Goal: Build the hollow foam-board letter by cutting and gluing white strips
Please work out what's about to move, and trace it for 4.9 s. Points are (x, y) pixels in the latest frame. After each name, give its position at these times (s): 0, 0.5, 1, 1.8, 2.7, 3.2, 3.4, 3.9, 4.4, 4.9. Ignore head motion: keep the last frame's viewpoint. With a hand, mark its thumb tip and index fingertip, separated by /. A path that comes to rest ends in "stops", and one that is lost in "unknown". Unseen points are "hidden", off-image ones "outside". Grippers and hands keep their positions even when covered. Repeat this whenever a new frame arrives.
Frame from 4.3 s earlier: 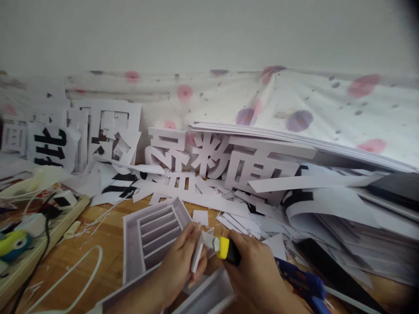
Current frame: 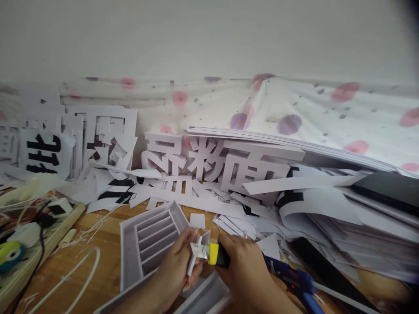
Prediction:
yellow and black utility knife: (220, 256) (232, 238) (217, 265) (223, 252) (227, 246) (229, 252) (229, 252) (222, 259) (219, 265) (228, 249)
small white foam strip: (194, 256) (195, 252) (196, 250) (194, 260) (195, 257) (201, 252) (203, 250) (197, 252) (198, 251) (198, 261)
left hand: (200, 230)/(199, 247) (198, 228)/(197, 240) (200, 229)/(198, 244) (198, 230)/(199, 245) (199, 228)/(199, 246) (204, 228)/(199, 239) (201, 227)/(203, 234) (201, 228)/(203, 240) (202, 230)/(203, 244) (203, 233)/(205, 245)
right hand: (222, 259)/(217, 250) (232, 242)/(229, 240) (220, 271)/(214, 265) (220, 258)/(216, 251) (223, 246)/(219, 246) (206, 253)/(209, 255) (207, 252)/(212, 256) (218, 267)/(213, 257) (215, 269)/(214, 264) (222, 255)/(219, 249)

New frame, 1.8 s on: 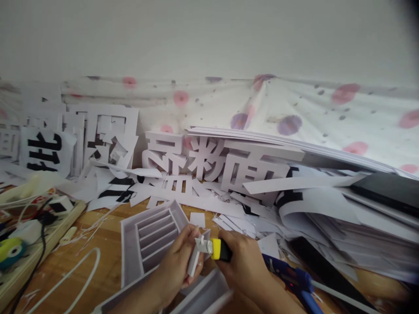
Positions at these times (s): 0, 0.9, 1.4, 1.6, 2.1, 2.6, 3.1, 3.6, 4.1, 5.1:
yellow and black utility knife: (223, 250) (227, 244) (229, 250) (229, 250) (223, 258) (219, 263) (229, 248) (229, 243) (222, 258) (232, 253)
small white foam strip: (194, 258) (196, 255) (202, 251) (203, 249) (197, 250) (198, 249) (198, 258) (198, 258) (199, 256) (207, 258)
left hand: (199, 229)/(200, 243) (200, 226)/(199, 244) (205, 227)/(199, 237) (202, 225)/(204, 232) (201, 227)/(204, 239) (203, 228)/(204, 242) (204, 231)/(205, 243) (204, 232)/(205, 245) (204, 228)/(203, 242) (208, 232)/(213, 240)
right hand: (220, 256)/(216, 249) (223, 245)/(219, 245) (206, 251)/(210, 253) (208, 250)/(213, 254) (218, 265)/(213, 255) (216, 268)/(214, 262) (223, 253)/(219, 247) (224, 249)/(222, 246) (218, 263)/(217, 257) (210, 254)/(212, 251)

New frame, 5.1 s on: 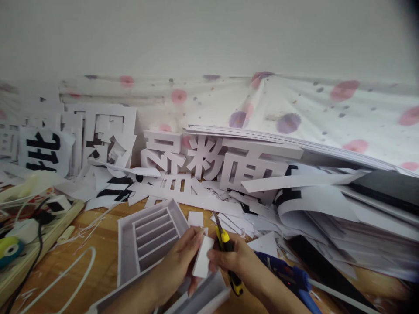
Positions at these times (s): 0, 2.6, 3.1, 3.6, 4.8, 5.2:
yellow and black utility knife: (228, 251) (229, 239) (233, 256) (234, 273) (217, 281) (217, 281)
small white foam strip: (203, 256) (196, 258) (177, 228) (172, 254) (145, 297) hidden
unfinished hollow foam-board letter: (191, 298) (191, 298) (191, 298) (191, 298) outside outside
left hand: (204, 230)/(209, 238) (199, 228)/(204, 239) (181, 204)/(182, 214) (169, 245)/(165, 241) (124, 295)/(138, 277) (127, 291)/(141, 278)
right hand: (205, 252)/(208, 249) (223, 242)/(220, 242) (218, 240)/(222, 224) (229, 257)/(226, 235) (154, 296)/outside (157, 300)/(158, 309)

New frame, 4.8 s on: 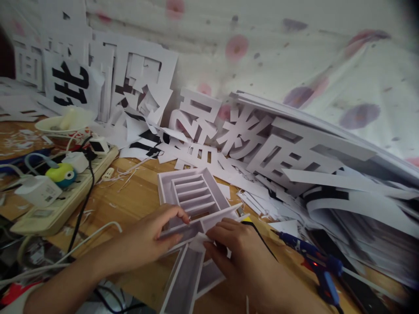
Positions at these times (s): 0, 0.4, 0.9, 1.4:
left hand: (183, 236)/(190, 225) (182, 233)/(191, 226) (181, 236)/(191, 229) (186, 258)/(200, 240)
right hand: (208, 243)/(215, 260) (202, 245)/(201, 251) unknown

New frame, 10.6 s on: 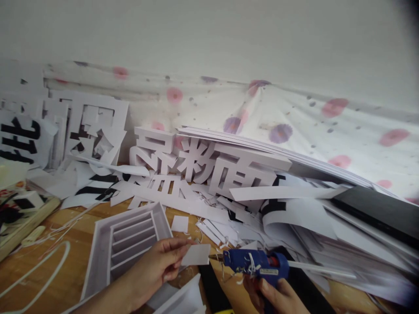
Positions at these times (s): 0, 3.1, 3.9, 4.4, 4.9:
small white foam strip: (196, 255) (196, 246) (196, 247) (183, 269) (112, 305)
blue hot glue gun: hidden (253, 264) (247, 252) (238, 262) (235, 265)
left hand: (191, 246)/(195, 246) (182, 252)/(196, 245) (183, 251)/(195, 239) (167, 270)/(179, 239) (100, 304)/(134, 259)

